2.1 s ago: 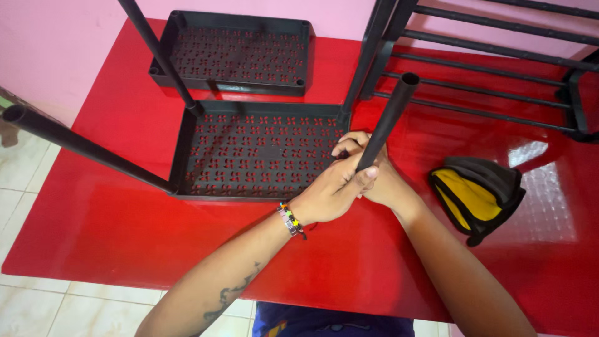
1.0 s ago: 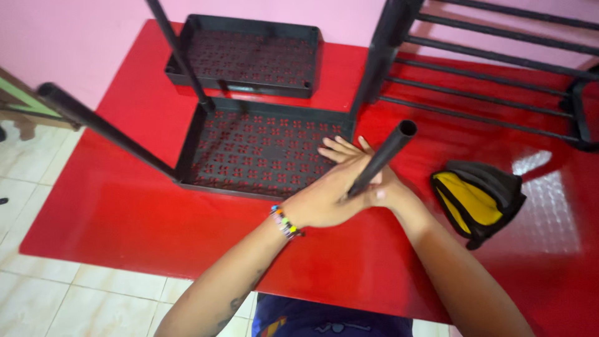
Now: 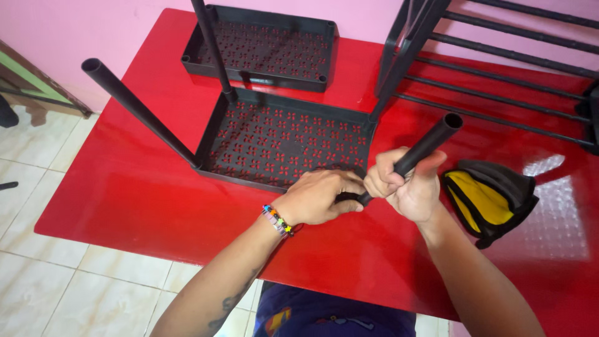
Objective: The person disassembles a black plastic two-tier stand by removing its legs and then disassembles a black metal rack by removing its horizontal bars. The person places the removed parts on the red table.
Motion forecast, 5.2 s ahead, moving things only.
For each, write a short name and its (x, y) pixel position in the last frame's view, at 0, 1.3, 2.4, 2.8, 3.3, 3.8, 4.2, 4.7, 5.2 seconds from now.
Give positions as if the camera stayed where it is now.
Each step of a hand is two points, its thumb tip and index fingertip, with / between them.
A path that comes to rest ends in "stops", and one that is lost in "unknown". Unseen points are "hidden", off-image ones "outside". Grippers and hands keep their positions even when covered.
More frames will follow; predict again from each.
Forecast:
black perforated plastic tray: (286, 143) (288, 144) (292, 146) (292, 146) (308, 152) (302, 139) (302, 135) (307, 136) (309, 143)
black tube leg: (412, 157) (429, 149) (269, 150) (242, 180) (150, 180) stops
black tube leg: (142, 114) (142, 114) (142, 114) (142, 114) (166, 132) (171, 135) (171, 140) (159, 143) (162, 160)
left hand: (360, 211)/(363, 197) (364, 210)/(366, 195) (297, 214)/(297, 199) (190, 183)/(171, 154) (221, 186)/(217, 165) (226, 194)/(224, 179) (225, 194)/(222, 175) (229, 196)/(225, 181) (226, 196)/(225, 176)
right hand: (447, 156)/(403, 183) (440, 157)/(409, 171) (316, 163)/(308, 151) (279, 174)/(274, 157) (184, 154)/(202, 165) (189, 142)/(218, 165) (191, 143)/(220, 169) (184, 154)/(220, 170) (188, 151)/(218, 178)

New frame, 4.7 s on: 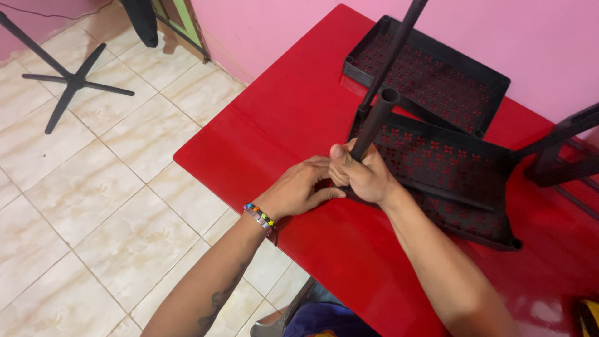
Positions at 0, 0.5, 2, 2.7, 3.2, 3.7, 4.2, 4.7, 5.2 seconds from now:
black perforated plastic tray: (434, 176) (432, 184) (422, 170) (426, 181) (380, 189) (346, 181) (347, 182) (357, 188) (358, 186)
black tube leg: (367, 139) (371, 159) (424, 200) (431, 252) stops
black tube leg: (566, 134) (566, 134) (566, 134) (566, 134) (560, 150) (562, 153) (572, 149) (596, 175) (547, 130)
left hand: (341, 198)/(341, 181) (337, 196)/(343, 177) (354, 201)/(353, 179) (440, 259)/(452, 234) (366, 243)/(374, 229) (533, 199)/(522, 177) (550, 183)/(521, 190) (559, 198)/(568, 164) (493, 193)/(507, 174)
right hand: (338, 146)/(353, 173) (348, 146)/(348, 180) (417, 213)/(413, 199) (512, 168)/(514, 173) (507, 184)/(519, 158) (461, 200)/(473, 176) (455, 192)/(458, 172) (472, 188)/(462, 180) (463, 192)/(463, 177)

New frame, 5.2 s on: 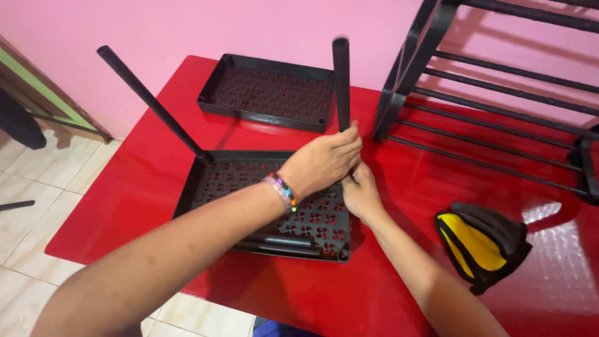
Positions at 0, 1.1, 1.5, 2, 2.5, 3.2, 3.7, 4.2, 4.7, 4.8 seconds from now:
black perforated plastic tray: (267, 201) (274, 209) (271, 203) (262, 212) (263, 211) (270, 208) (273, 208) (279, 207) (272, 199) (268, 199)
black tube leg: (343, 103) (344, 89) (350, 112) (374, 124) (388, 133) (390, 124) (405, 128) (417, 138) (462, 99) (441, 100)
left hand: (344, 164)/(349, 145) (338, 154)/(329, 145) (339, 162)/(332, 150) (350, 184)/(355, 178) (343, 200)/(344, 176) (343, 197)/(343, 180) (337, 227)/(352, 195) (346, 227)/(363, 175) (338, 216)/(354, 165) (333, 218)/(350, 168)
right hand: (340, 171)/(334, 159) (342, 182)/(337, 182) (340, 182)/(340, 181) (369, 187)/(351, 145) (365, 136)/(366, 164) (365, 138)/(362, 154) (372, 138)/(384, 166) (386, 136)/(388, 170) (418, 125)/(437, 147) (416, 122)/(430, 145)

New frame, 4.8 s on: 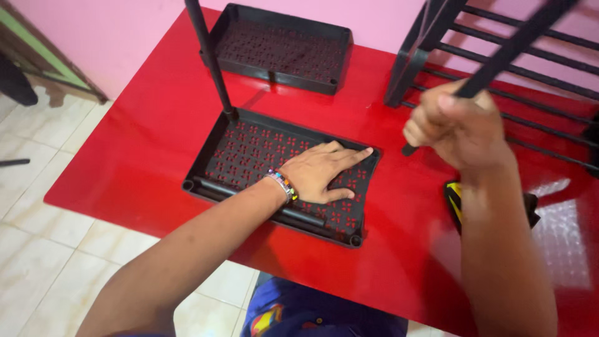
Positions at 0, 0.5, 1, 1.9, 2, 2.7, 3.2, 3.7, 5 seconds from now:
black perforated plastic tray: (284, 174) (290, 184) (304, 183) (312, 201) (312, 200) (305, 194) (310, 196) (303, 198) (304, 180)
black tube leg: (487, 75) (323, 123) (295, 201) (297, 222) stops
black tube leg: (210, 54) (210, 54) (210, 54) (230, 73) (234, 72) (237, 65) (247, 63) (235, 64) (286, 41)
left hand: (350, 197)/(370, 147) (272, 180)/(278, 149) (235, 203)/(230, 170) (248, 148)/(252, 130) (249, 147)/(254, 129) (245, 145)/(251, 136) (247, 143)/(250, 126) (246, 141)/(253, 127) (267, 225)/(251, 180)
right hand: (456, 98)/(465, 124) (340, 157)/(336, 145) (295, 218)/(287, 197) (222, 99)/(246, 118) (225, 91)/(247, 118) (225, 84)/(255, 107) (229, 100)/(237, 112) (245, 63)/(236, 87) (342, 205)/(333, 178)

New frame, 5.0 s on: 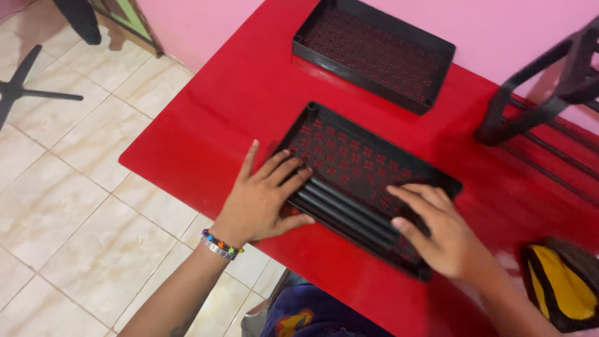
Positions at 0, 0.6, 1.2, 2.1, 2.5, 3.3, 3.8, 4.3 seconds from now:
black perforated plastic tray: (365, 185) (353, 146) (363, 95) (383, 49) (382, 47) (393, 40) stops
black rack with horizontal bars: (552, 103) (552, 103) (552, 103) (552, 103) (552, 103) (552, 103) (552, 103) outside
left hand: (313, 221)/(307, 169) (300, 185)/(292, 142) (294, 139)/(284, 91) (320, 74)/(318, 26) (324, 74)/(301, 5) (310, 65)/(267, 19) (478, 148)/(481, 106) (500, 155)/(503, 139)
right hand: (399, 222)/(394, 190) (417, 225)/(419, 206) (428, 183)/(435, 162) (425, 127)/(435, 111) (429, 122)/(441, 104) (419, 133)/(444, 106) (504, 189)/(522, 171) (545, 229)/(562, 219)

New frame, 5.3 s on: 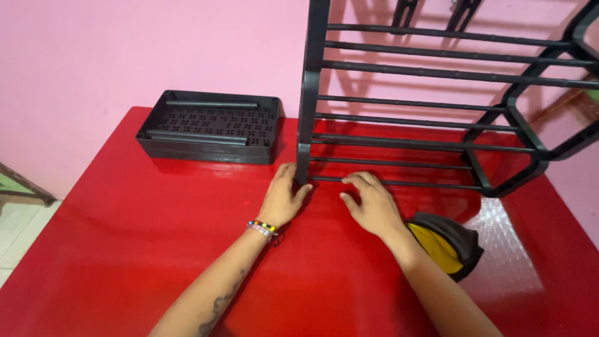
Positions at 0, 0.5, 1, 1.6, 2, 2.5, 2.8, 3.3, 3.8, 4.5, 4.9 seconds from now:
black rack with horizontal bars: (431, 94) (418, 104) (413, 106) (416, 110) (416, 108) (415, 110) (415, 110) (417, 110) (418, 104) stops
yellow and gray cloth: (446, 243) (446, 243) (446, 243) (446, 243) (446, 243) (446, 243) (446, 243) (446, 243) (442, 242) (383, 246) (297, 239)
left hand: (309, 185)/(302, 166) (308, 190)/(303, 163) (309, 190)/(303, 160) (306, 190)/(304, 167) (306, 191)/(301, 165) (305, 190)/(302, 163) (307, 190)/(304, 161) (306, 189)/(299, 161) (360, 223)/(357, 197) (359, 239)/(375, 224) (266, 228)/(271, 220)
right hand: (344, 195)/(345, 180) (315, 179)/(312, 168) (314, 187)/(310, 176) (311, 188)/(310, 182) (311, 189)/(308, 181) (311, 192)/(310, 184) (310, 188)/(316, 184) (316, 184)/(316, 170) (401, 212)/(422, 189) (406, 273)/(409, 219) (360, 252)/(358, 215)

